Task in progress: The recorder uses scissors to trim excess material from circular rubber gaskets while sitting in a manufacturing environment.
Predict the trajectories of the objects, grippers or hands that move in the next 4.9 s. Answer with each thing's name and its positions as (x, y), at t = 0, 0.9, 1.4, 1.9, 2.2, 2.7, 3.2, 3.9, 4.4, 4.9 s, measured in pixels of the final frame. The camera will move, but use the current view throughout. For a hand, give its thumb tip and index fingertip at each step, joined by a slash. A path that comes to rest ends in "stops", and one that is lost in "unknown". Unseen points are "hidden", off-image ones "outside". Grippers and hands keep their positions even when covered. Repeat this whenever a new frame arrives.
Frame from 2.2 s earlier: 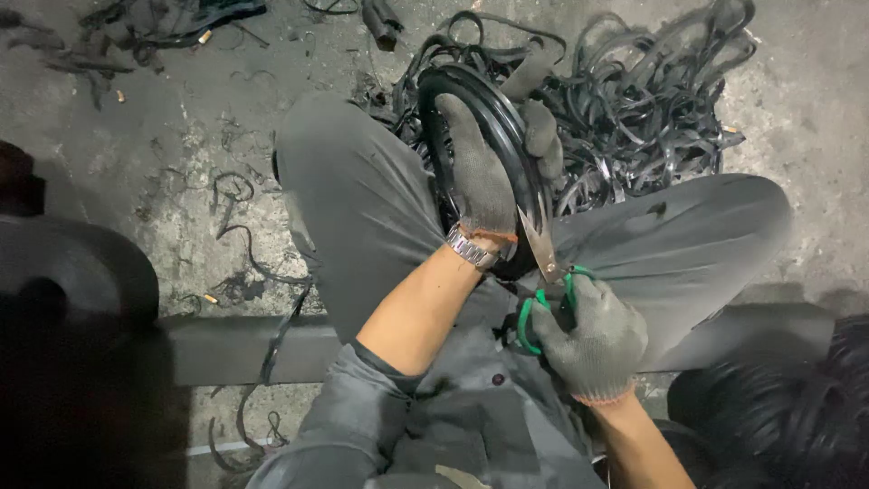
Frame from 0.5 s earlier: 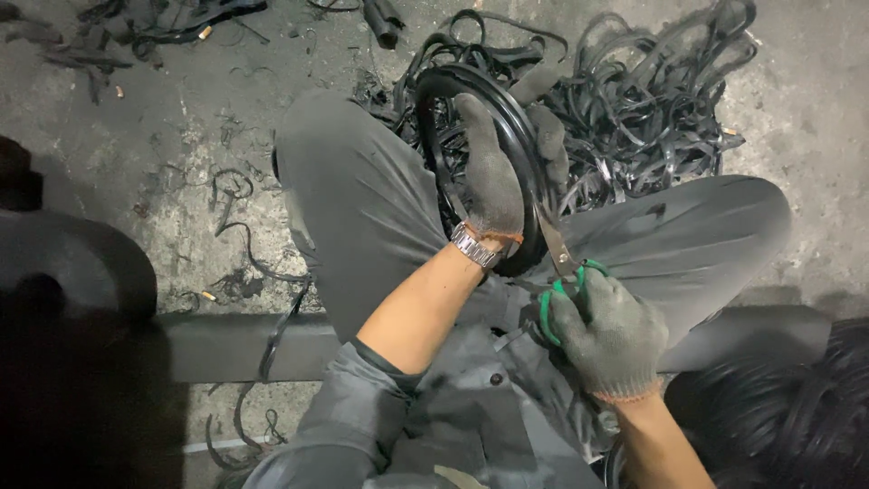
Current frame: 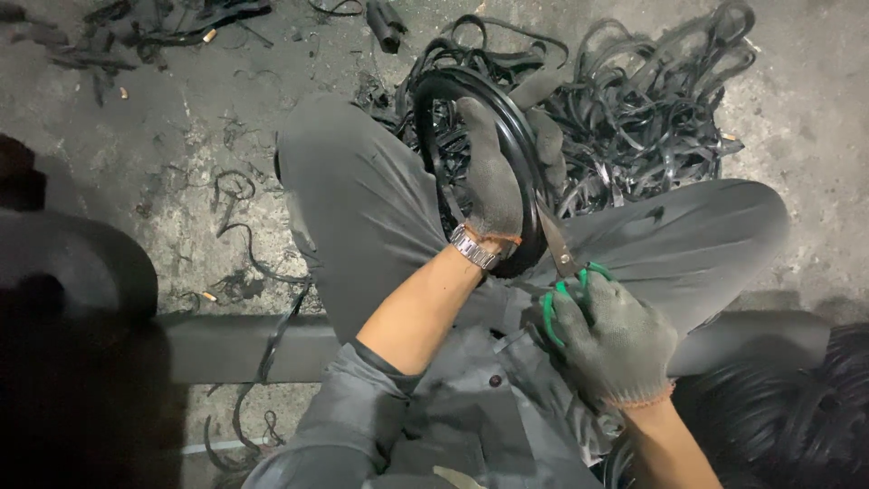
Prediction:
black rubber ring gasket: (482, 170) (479, 168) (488, 169) (490, 172) (491, 172) (493, 172) (499, 170) (504, 172) stops
green-handled scissors: (566, 268) (565, 259) (564, 253) (565, 252) (569, 254) (576, 254) (581, 255) (583, 249) (586, 248) (579, 240)
left hand: (462, 102)/(553, 81) (453, 106)/(550, 88) (468, 114)/(561, 99) (474, 119)/(573, 105) (479, 123)/(573, 107) (484, 121)/(574, 109) (502, 137)/(593, 119) (515, 147)/(593, 138) (515, 147)/(574, 139) (514, 151)/(594, 139)
right hand: (558, 307)/(573, 289) (552, 287)/(576, 265) (549, 285)/(584, 256) (551, 291)/(586, 263) (559, 292)/(590, 275) (576, 312)/(576, 285) (567, 287)/(601, 259) (552, 316)/(569, 275) (575, 290)/(610, 266) (562, 280)/(604, 246)

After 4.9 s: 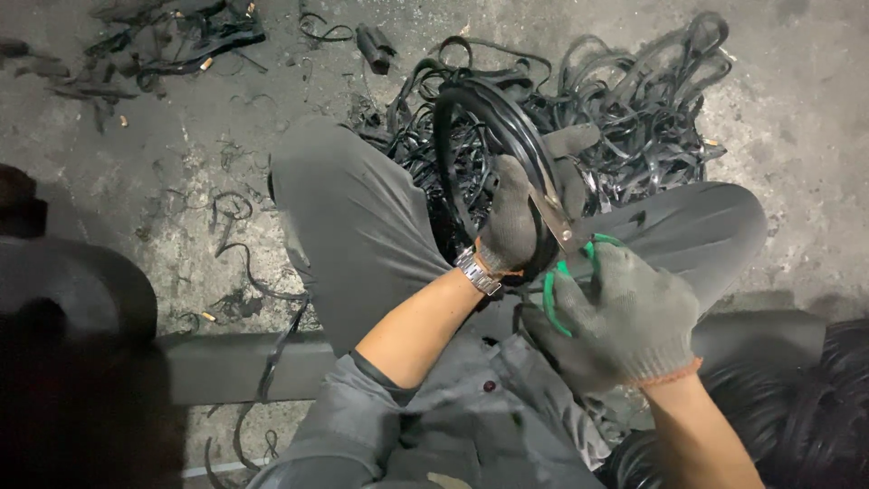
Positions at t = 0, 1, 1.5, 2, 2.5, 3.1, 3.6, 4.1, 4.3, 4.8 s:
black rubber ring gasket: (498, 179) (501, 181) (513, 179) (474, 194) (464, 166) (463, 173) stops
green-handled scissors: (570, 244) (609, 251) (589, 212) (559, 239) (562, 291) (551, 259) (549, 251) (554, 256) (558, 257) (564, 261)
left hand: (503, 161)/(580, 146) (519, 174)/(599, 154) (509, 171)/(585, 140) (382, 104)/(490, 63) (399, 130)/(498, 98) (388, 203)/(455, 184) (384, 206)/(453, 186) (404, 115)/(513, 79) (406, 111)/(516, 74) (420, 103)/(528, 86)
right hand: (556, 284)/(595, 250) (613, 297)/(632, 270) (553, 258)/(575, 223) (554, 284)/(554, 250) (553, 329)/(577, 301) (536, 292)/(571, 280) (536, 288)/(564, 256) (556, 305)/(553, 289) (559, 311)/(560, 291) (559, 295)/(584, 270)

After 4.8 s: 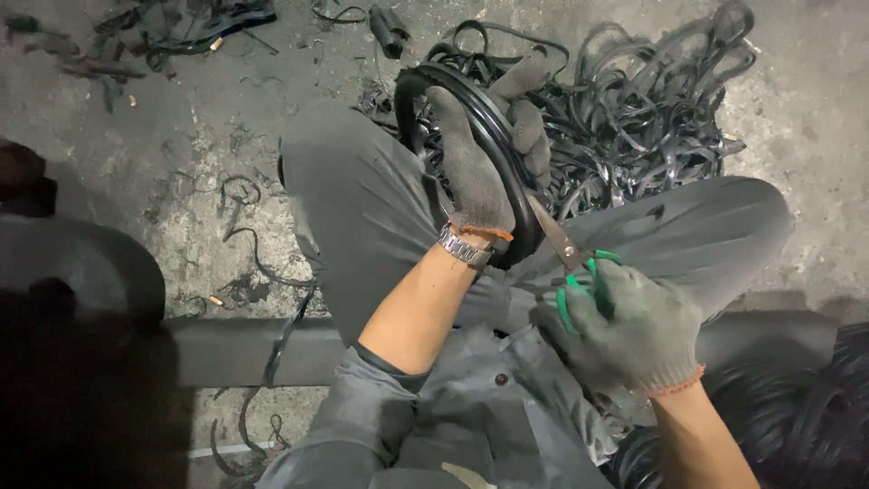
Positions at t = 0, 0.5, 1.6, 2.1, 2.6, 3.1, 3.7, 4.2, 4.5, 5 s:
black rubber ring gasket: (470, 164) (475, 168) (475, 167) (481, 163) (492, 164) (488, 156) (488, 154) (488, 160) (490, 158) (496, 158)
green-handled scissors: (573, 257) (565, 248) (567, 247) (575, 257) (575, 245) (563, 240) (568, 240) (569, 244) (575, 247) (584, 246)
left hand: (430, 90)/(542, 74) (443, 101)/(546, 86) (448, 107)/(559, 86) (462, 109)/(576, 94) (482, 129)/(596, 129) (463, 123)/(591, 110) (472, 119)/(596, 114) (478, 131)/(598, 123) (487, 135)/(597, 130) (495, 128)/(598, 123)
right hand: (567, 292)/(594, 266) (555, 280)/(590, 248) (558, 303)/(566, 275) (569, 292)/(592, 262) (559, 283)/(602, 258) (551, 276)/(591, 246) (550, 273)/(590, 257) (554, 280)/(592, 260) (567, 307)/(570, 274) (581, 284)/(604, 254)

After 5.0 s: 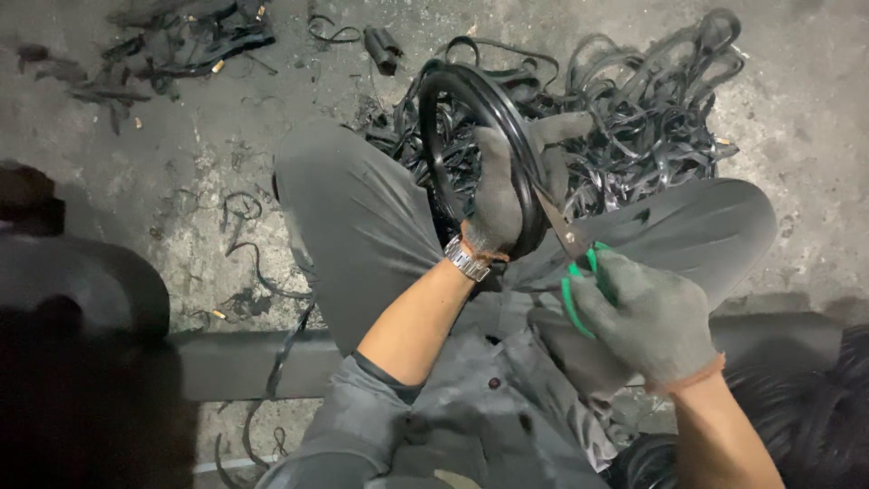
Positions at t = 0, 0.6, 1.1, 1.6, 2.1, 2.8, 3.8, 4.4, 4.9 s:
black rubber ring gasket: (485, 162) (490, 167) (464, 187) (445, 149) (447, 153) (454, 158) (462, 162) (477, 166) (474, 166)
green-handled scissors: (574, 246) (581, 196) (565, 220) (545, 285) (536, 257) (539, 246) (552, 250) (554, 243) (554, 240)
left hand: (482, 133)/(584, 126) (469, 124)/(579, 122) (391, 103)/(512, 74) (406, 99)/(525, 75) (411, 97)/(530, 71) (417, 98)/(531, 78) (444, 107)/(534, 93) (453, 117)/(555, 108) (465, 126)/(561, 115)
right hand: (573, 283)/(594, 253) (542, 240)/(560, 210) (541, 257)/(552, 232) (536, 317)/(555, 294) (523, 285)/(555, 258) (531, 292)/(530, 275) (534, 314)/(546, 279) (535, 278)/(573, 255) (537, 304)/(540, 272)

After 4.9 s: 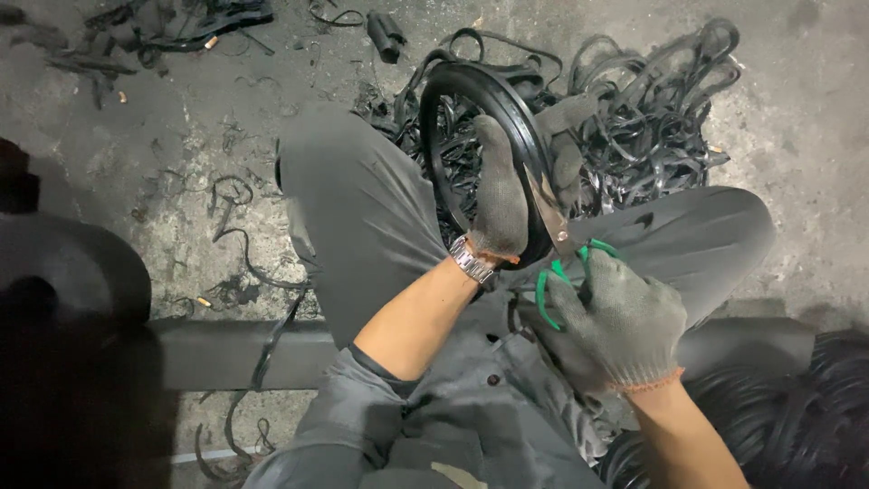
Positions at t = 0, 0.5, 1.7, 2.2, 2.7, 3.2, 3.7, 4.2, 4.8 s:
black rubber ring gasket: (487, 164) (493, 164) (496, 167) (499, 165) (511, 168) (513, 174) (514, 169) (486, 186) (473, 169)
green-handled scissors: (565, 243) (573, 251) (577, 243) (592, 246) (700, 214) (818, 190) (588, 210) (579, 265) (557, 271)
left hand: (482, 123)/(578, 116) (490, 131)/(571, 130) (504, 139)/(591, 135) (515, 144)/(586, 141) (512, 132)/(599, 140) (518, 124)/(605, 148) (507, 125)/(554, 142) (439, 111)/(551, 98) (450, 105)/(568, 96)
right hand: (545, 307)/(550, 275) (567, 299)/(589, 267) (566, 299)/(570, 273) (586, 303)/(596, 280) (723, 231)/(699, 222) (791, 198)/(772, 196) (541, 238)/(578, 213) (566, 295)/(581, 267) (540, 302)/(570, 285)

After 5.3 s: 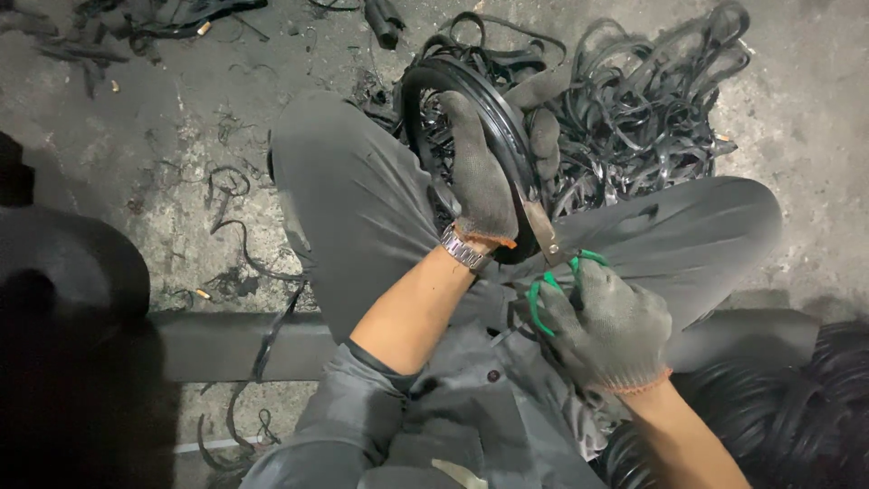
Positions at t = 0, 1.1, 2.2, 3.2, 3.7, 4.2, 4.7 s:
green-handled scissors: (557, 258) (562, 252) (570, 245) (568, 233) (571, 233) (578, 242) (575, 239)
left hand: (449, 91)/(559, 84) (470, 102)/(566, 103) (479, 106)/(574, 109) (483, 120)/(587, 129) (490, 123)/(579, 125) (494, 120)/(589, 122) (498, 126)/(569, 119)
right hand: (542, 301)/(545, 283) (547, 285)/(585, 274) (558, 284)/(594, 254) (559, 274)/(597, 239) (563, 276)/(600, 243) (566, 282)/(599, 276) (566, 286)/(601, 249)

